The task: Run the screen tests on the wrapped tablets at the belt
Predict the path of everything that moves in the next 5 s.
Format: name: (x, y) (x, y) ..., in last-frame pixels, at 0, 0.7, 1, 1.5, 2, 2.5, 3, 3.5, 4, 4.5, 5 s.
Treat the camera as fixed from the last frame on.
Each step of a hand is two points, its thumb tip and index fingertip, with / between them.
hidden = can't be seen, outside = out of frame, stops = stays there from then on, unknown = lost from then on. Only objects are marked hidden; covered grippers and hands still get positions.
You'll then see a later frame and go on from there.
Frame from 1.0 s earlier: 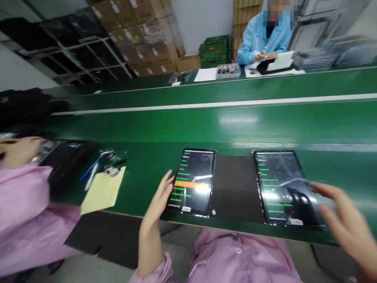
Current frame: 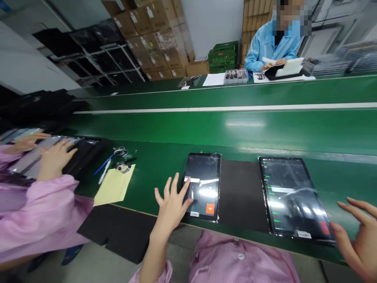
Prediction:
left hand: (191, 198)/(188, 179) (213, 182)/(217, 158) (218, 181)/(224, 160) (214, 176)/(218, 166) (210, 162)/(206, 154) (221, 155)/(215, 158) (210, 155)/(209, 154) (214, 152)/(211, 153) (209, 167)/(214, 154) (200, 141)/(201, 141) (168, 170)/(178, 159)
right hand: (329, 218)/(335, 196) (303, 179)/(296, 167) (293, 159)/(279, 158) (308, 164)/(290, 167) (310, 158)/(290, 156) (283, 152)/(277, 159) (283, 162)/(278, 153) (282, 159)/(279, 153) (282, 174)/(276, 161) (318, 152)/(317, 145) (341, 200)/(311, 180)

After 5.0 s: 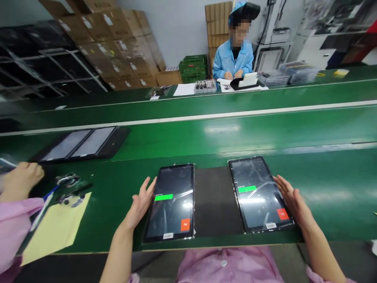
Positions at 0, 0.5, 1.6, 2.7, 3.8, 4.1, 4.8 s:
left hand: (134, 192)/(148, 177) (146, 215)/(152, 187) (196, 178)/(200, 179) (195, 173)/(201, 174) (166, 179)/(174, 162) (168, 178)/(174, 161) (165, 167)/(172, 162)
right hand: (294, 188)/(274, 175) (296, 204)/(274, 188) (269, 175)/(267, 172) (270, 176)/(268, 170) (273, 154)/(262, 154) stops

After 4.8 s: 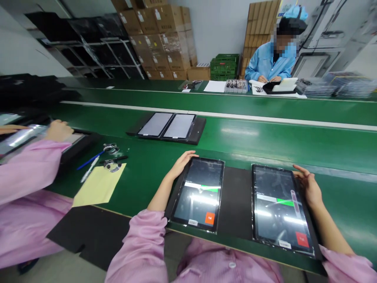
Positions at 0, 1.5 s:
left hand: (191, 156)/(195, 153) (166, 203)/(166, 183)
right hand: (309, 170)/(293, 166) (308, 237)/(286, 228)

